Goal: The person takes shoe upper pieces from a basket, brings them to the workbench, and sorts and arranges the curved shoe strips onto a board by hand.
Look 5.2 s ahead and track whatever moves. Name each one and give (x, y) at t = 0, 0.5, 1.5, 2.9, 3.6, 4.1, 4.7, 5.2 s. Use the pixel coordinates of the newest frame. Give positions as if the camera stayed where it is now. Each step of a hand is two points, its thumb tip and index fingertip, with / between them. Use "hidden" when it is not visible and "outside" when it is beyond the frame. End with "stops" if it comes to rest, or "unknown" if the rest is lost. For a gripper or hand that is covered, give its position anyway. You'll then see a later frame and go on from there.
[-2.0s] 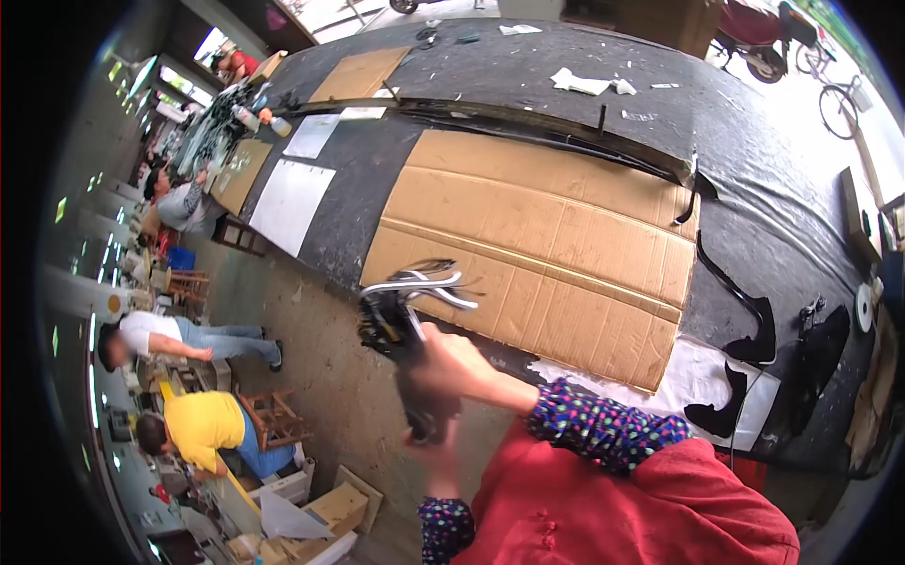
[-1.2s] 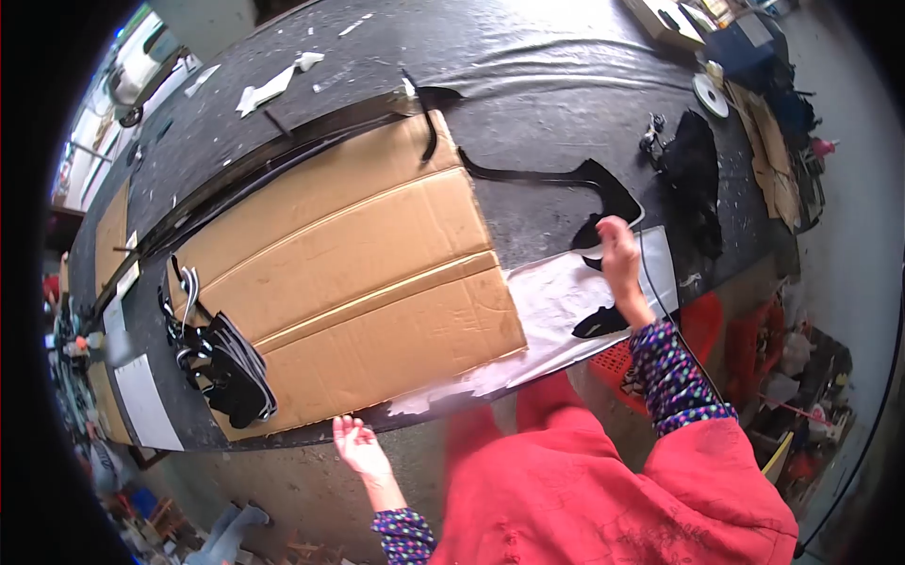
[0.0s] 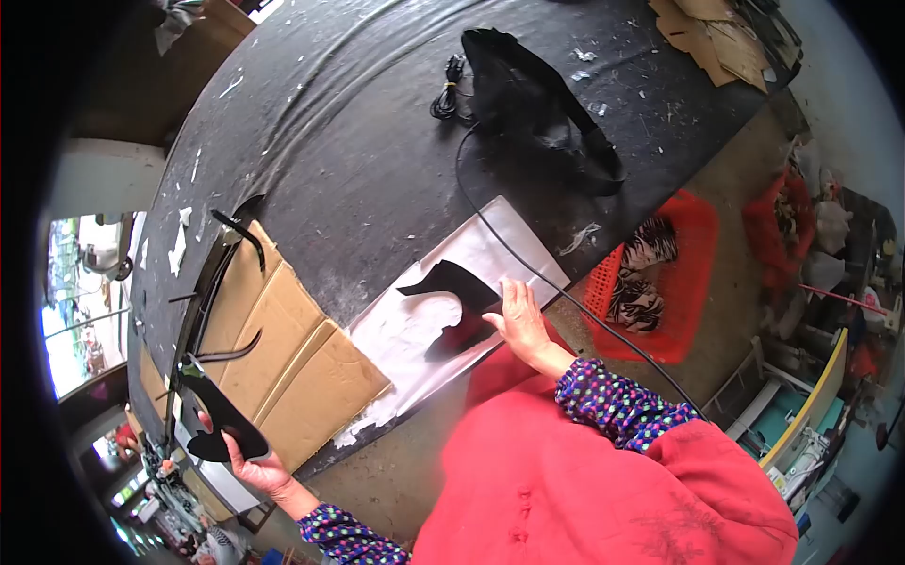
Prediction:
black shoe upper with long tail: (226, 417) (298, 403) stops
red plastic basket: (651, 280) (651, 280) (646, 285) (607, 294) (627, 307) (621, 311) (620, 331) (624, 323)
left hand: (224, 440)/(205, 416) (426, 427)/(410, 420) (565, 421)/(547, 417) (564, 427)/(548, 419) (564, 435)/(548, 425) (559, 439)/(544, 429) (564, 443)/(548, 433) (581, 374)/(575, 373)
right hand: (490, 317)/(505, 280) (505, 362)/(512, 355) (621, 355)/(621, 350) (515, 318)/(519, 310) (619, 398)/(616, 392) (567, 298)/(570, 289) (617, 396)/(606, 390) (657, 370)/(657, 365)

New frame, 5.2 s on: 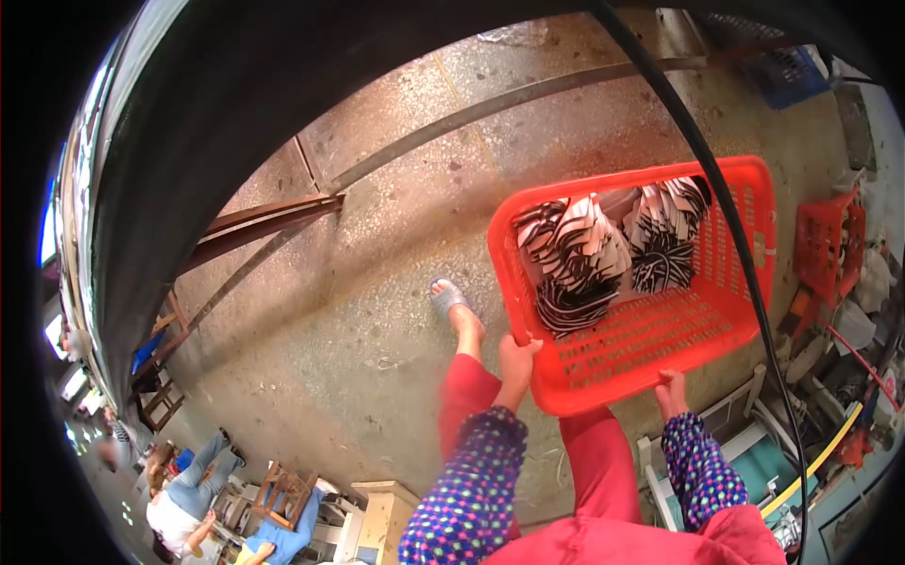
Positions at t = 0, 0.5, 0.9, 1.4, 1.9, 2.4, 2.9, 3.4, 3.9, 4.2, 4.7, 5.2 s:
red plastic basket: (629, 280) (578, 229) (551, 213) (526, 181) stops
bundle of curved black-and-white strips: (575, 304) (575, 304) (575, 304) (575, 304) (445, 295) (455, 278) (459, 279) (458, 306) (451, 517) (505, 489) (586, 428) (608, 428)
bundle of curved black-and-white strips: (660, 263) (660, 263) (660, 263) (660, 263) (660, 263) (660, 263) (660, 263) (660, 263) (660, 263) (660, 263) (577, 216) (571, 221)
left hand: (534, 344)/(525, 338) (456, 301)/(444, 294) (384, 374)/(385, 365) (510, 464)/(496, 455) (519, 457)/(500, 451) (518, 458)/(499, 451) (522, 458)/(504, 449) (544, 460)/(525, 454) (542, 512)/(521, 469) (520, 481)/(538, 456) (479, 429)/(494, 416) (490, 476)/(507, 471)
right hand: (662, 374)/(663, 367) (628, 333)/(626, 320) (573, 312)/(566, 328) (484, 294)/(494, 297) (490, 290)/(474, 253) (491, 282)/(476, 252) (493, 276)/(482, 247) (495, 301)/(494, 253) (546, 523)/(522, 457) (566, 427)/(564, 417) (577, 214)/(587, 187) (583, 232)/(577, 200)

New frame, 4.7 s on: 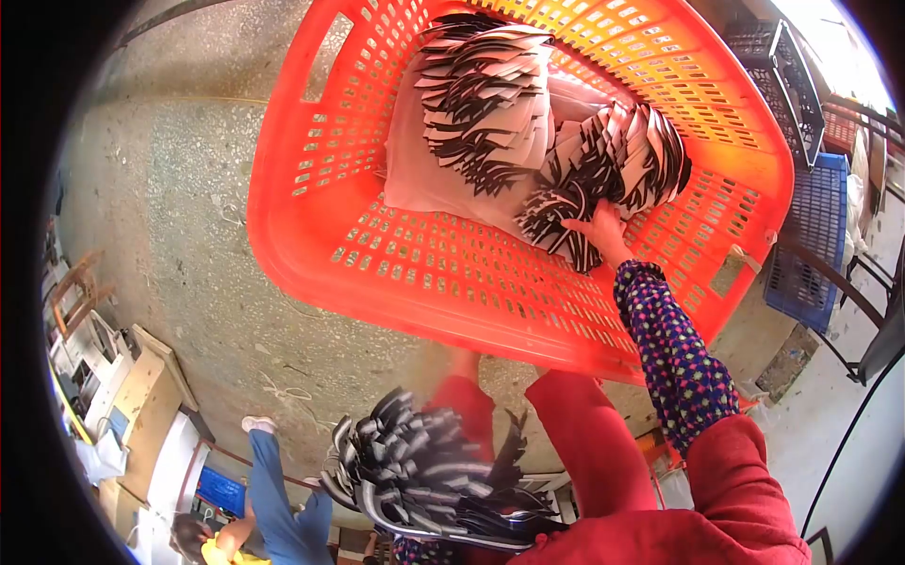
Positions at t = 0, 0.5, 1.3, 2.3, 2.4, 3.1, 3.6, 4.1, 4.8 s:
bundle of curved black-and-white strips: (424, 473) (427, 461) (435, 448) hidden hidden hidden hidden hidden hidden
bundle of curved black-and-white strips: (563, 223) (556, 222) (556, 247) hidden hidden hidden hidden hidden hidden
left hand: (279, 371)/(305, 368) (264, 426)/(285, 431) (402, 485)/(421, 468) unknown
right hand: (566, 221)/(597, 207) (555, 243)/(580, 208) (560, 274)/(574, 241) unknown

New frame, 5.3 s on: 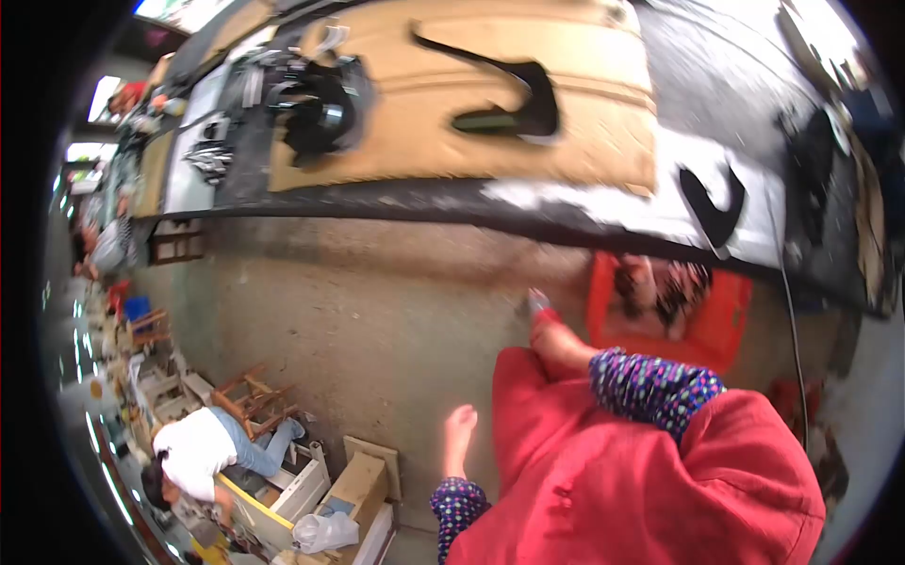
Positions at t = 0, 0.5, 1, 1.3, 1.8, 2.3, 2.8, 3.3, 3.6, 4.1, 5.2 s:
curved black strip with white edge: hidden hidden (665, 328) (656, 318) (671, 345) (689, 383) (710, 434) (729, 459) (730, 453) (724, 447) (748, 460)
curved black strip with white edge: hidden (597, 299) (597, 299) (597, 299) (596, 297) (625, 310) (692, 427) (696, 446) (689, 447) (684, 455) (727, 452)
left hand: (475, 414)/(470, 405) (610, 437)/(606, 432) (674, 396)/(671, 390) (687, 396)/(681, 388) (678, 391)/(672, 384) (665, 389)/(660, 384) (695, 438)/(701, 421) (709, 457)/(714, 447) (704, 455)/(709, 449) (689, 462)/(697, 456) (753, 468)/(746, 460)
right hand: (536, 344)/(535, 344) (697, 375)/(698, 374) (665, 325)/(667, 317) (654, 326)/(657, 320) (598, 310)/(605, 305) (626, 324)/(624, 323) (713, 446)/(705, 442) (728, 470)/(722, 465) (736, 463)/(731, 456) (741, 457)/(741, 450) (744, 439)/(746, 439)

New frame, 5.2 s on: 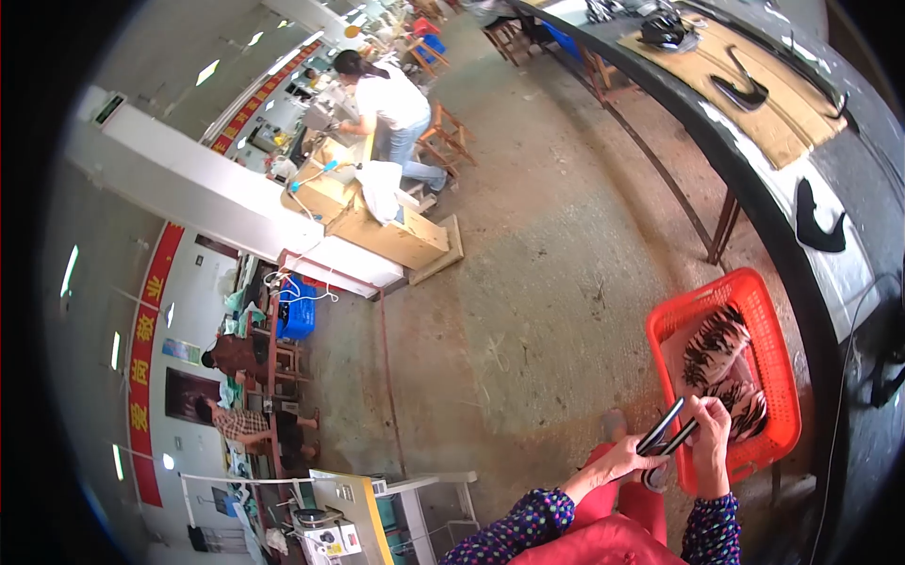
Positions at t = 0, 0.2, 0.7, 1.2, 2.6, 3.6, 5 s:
curved black strip with white edge: (673, 441) (646, 425) (622, 343) (603, 371) (693, 342) (658, 396) (665, 400)
curved black strip with white edge: (659, 427) (626, 401) (597, 318) (577, 337) (634, 348) (627, 358) (638, 367)
left hand: (666, 458)/(667, 447) (641, 433)/(636, 436) (613, 314)/(634, 326) (584, 331)/(611, 333) (646, 379)/(667, 379) (645, 385)/(663, 379) (661, 391)/(669, 392)
right hand: (700, 398)/(699, 409) (693, 386)/(686, 399) (629, 382)/(630, 364) (596, 416)/(617, 372) (684, 357)/(679, 360) (670, 383)/(670, 387) (680, 392)/(678, 395)

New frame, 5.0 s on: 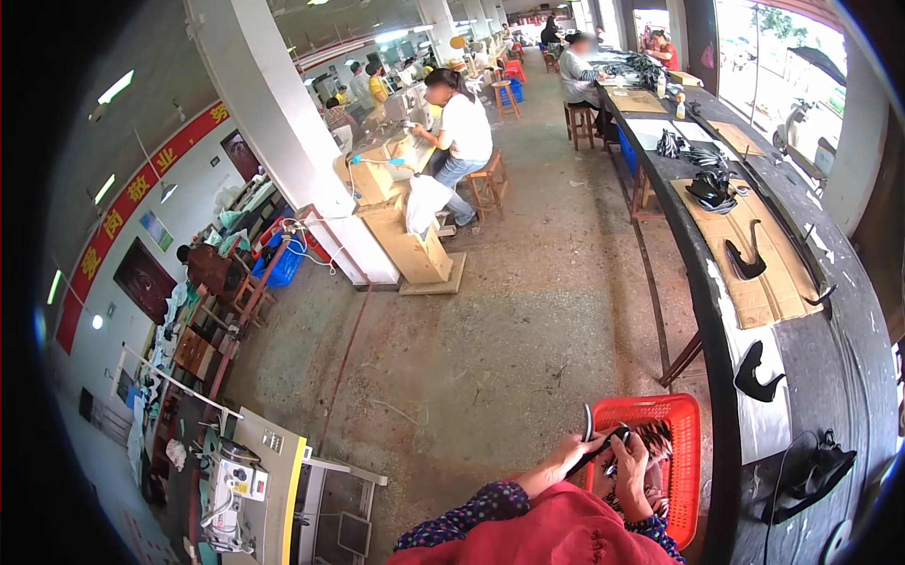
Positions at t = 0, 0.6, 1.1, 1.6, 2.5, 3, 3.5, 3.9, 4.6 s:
curved black strip with white edge: (604, 444) (603, 446) (603, 447) (603, 447) (605, 449) (605, 458) (608, 463) (628, 460) (607, 442)

